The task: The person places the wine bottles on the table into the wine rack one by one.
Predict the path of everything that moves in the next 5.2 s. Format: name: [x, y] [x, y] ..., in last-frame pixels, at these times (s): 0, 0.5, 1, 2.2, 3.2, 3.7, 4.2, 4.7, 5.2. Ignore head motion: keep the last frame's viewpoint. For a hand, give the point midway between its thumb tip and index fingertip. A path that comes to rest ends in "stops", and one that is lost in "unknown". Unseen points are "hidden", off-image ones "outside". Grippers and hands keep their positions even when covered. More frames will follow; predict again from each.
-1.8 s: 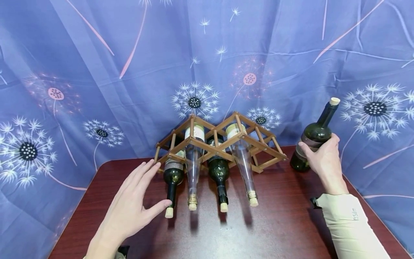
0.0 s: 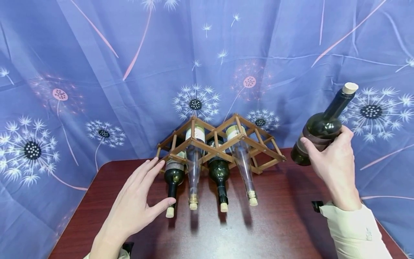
dark green wine bottle with cork and label: [321, 129] [325, 128] [326, 129] [309, 135] [277, 145] [265, 150] [254, 155] [242, 161] [236, 166]
right hand: [324, 131] [325, 131] [324, 132] [301, 139] [272, 145] [260, 149] [249, 155] [239, 162] [231, 167]

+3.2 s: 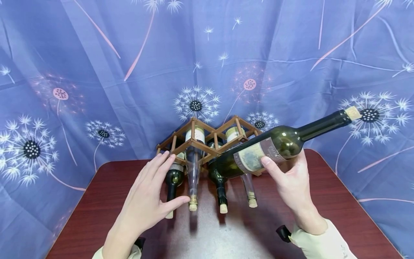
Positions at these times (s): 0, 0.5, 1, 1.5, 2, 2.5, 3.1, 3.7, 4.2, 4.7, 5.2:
dark green wine bottle with cork and label: [277, 147] [265, 151] [255, 156] [242, 163] [236, 168] [233, 169] [228, 168] [222, 166] [217, 163] [212, 162] [210, 165]
left hand: [184, 176] [191, 177] [198, 178] [204, 179] [208, 181] [208, 181] [204, 179] [198, 176] [193, 174] [190, 174] [186, 174]
right hand: [272, 146] [260, 151] [250, 156] [240, 163] [232, 168] [227, 171] [227, 168] [231, 169] [240, 173] [244, 173] [249, 170]

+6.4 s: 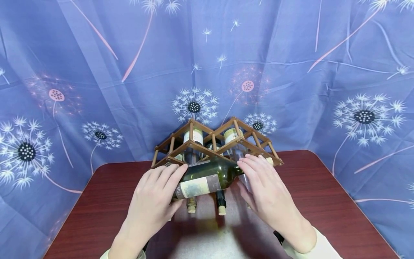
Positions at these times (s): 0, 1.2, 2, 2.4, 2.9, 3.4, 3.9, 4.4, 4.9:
dark green wine bottle with cork and label: [214, 177] [217, 181] [223, 178] [232, 175] [242, 171] [256, 171] [271, 169] [284, 172] [297, 178]
left hand: [186, 181] [189, 184] [189, 180] [184, 176] [180, 174] [175, 175] [170, 176] [163, 175] [160, 174]
right hand: [241, 172] [244, 174] [247, 175] [253, 175] [260, 176] [275, 176] [289, 179] [300, 184] [313, 194]

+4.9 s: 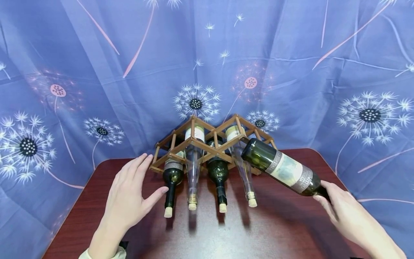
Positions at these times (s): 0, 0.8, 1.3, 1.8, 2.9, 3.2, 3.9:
dark green wine bottle with cork and label: [299, 177] [307, 187] [306, 191] [304, 191] [298, 190] [294, 190] [286, 189]
left hand: [161, 172] [155, 172] [152, 175] [150, 176] [149, 178] unknown
right hand: [315, 193] [323, 203] [324, 209] [322, 208] [314, 209] [312, 210] [303, 207]

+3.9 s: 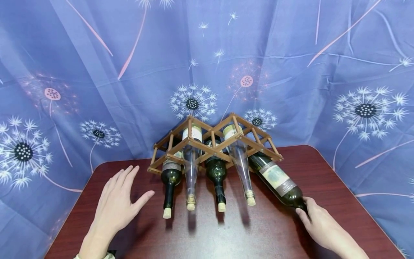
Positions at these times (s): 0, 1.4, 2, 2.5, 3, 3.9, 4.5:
dark green wine bottle with cork and label: [285, 186] [269, 177] [265, 170] [262, 166] [259, 162] stops
right hand: [301, 203] [280, 196] [274, 190] [271, 184] [269, 180] [267, 180] [269, 176]

